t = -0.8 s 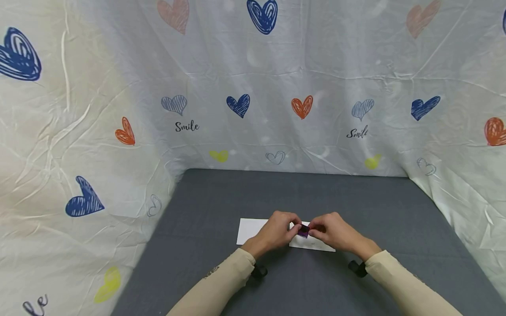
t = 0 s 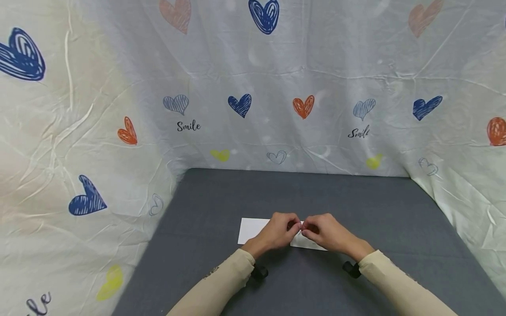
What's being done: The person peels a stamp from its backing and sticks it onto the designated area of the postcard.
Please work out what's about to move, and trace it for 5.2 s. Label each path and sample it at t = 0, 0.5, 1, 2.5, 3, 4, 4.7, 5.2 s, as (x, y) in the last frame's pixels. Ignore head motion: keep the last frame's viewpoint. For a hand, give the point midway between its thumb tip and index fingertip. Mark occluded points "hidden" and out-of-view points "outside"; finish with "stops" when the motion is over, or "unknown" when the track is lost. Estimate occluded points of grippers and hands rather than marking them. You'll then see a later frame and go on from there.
small white stamp backing paper: hidden hidden hidden (350, 229) (361, 239) stops
right hand: (286, 231) (287, 230) (287, 230) (336, 229) (351, 241) (326, 226) (300, 227) (291, 229)

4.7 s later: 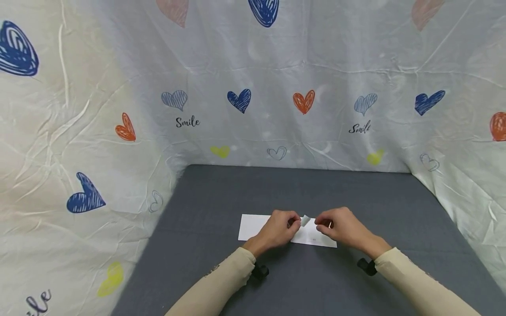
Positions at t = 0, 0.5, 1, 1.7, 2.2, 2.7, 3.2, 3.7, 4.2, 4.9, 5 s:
purple postage stamp: (305, 220) (305, 222) (307, 224) (310, 223) (318, 216) (326, 217) (329, 224) stops
left hand: (284, 221) (287, 222) (289, 222) (289, 218) (297, 211) (304, 212) (307, 217) stops
right hand: (300, 224) (291, 226) (293, 225) (297, 221) (305, 214) (314, 215) (317, 219) stops

